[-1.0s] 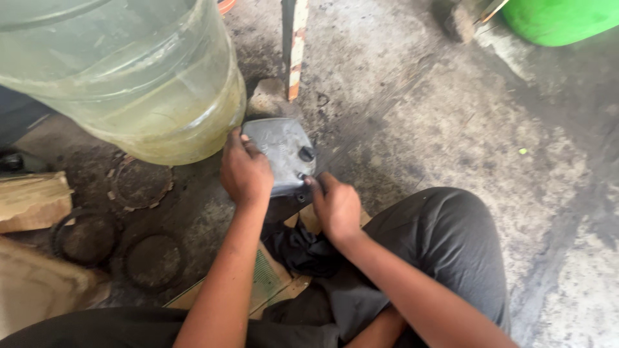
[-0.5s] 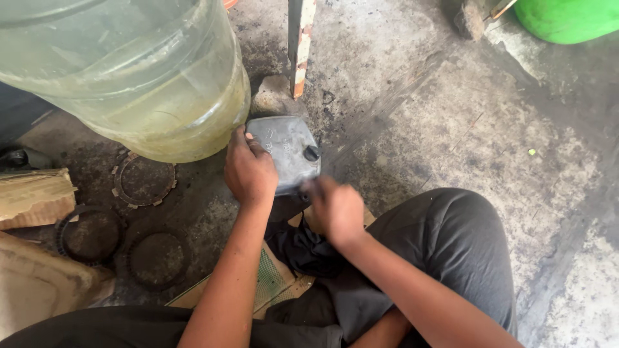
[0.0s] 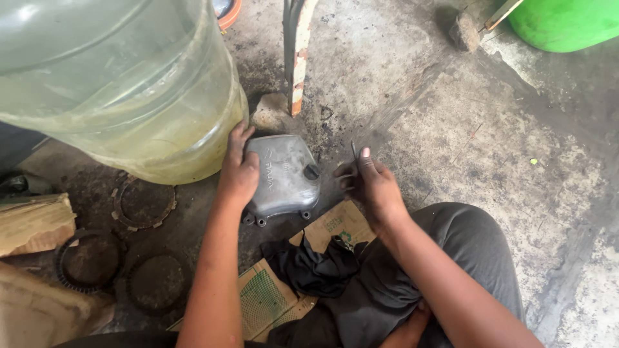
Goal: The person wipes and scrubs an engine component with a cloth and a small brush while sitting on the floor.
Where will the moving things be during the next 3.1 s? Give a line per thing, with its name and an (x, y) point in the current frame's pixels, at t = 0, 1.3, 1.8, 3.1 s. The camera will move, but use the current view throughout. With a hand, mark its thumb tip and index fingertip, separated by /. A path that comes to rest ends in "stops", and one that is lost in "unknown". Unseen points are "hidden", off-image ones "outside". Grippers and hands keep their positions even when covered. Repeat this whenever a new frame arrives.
gray metal engine cover: (282, 176) (271, 185) stops
small thin dark brush tool: (355, 156) (305, 155) (304, 169) (310, 170)
left hand: (250, 155)/(244, 120) (236, 161)/(226, 143) (235, 163)/(229, 143) (237, 169)/(223, 141)
right hand: (362, 154)/(344, 158) (309, 160)/(307, 164) (307, 164)/(305, 173) (313, 169)/(312, 172)

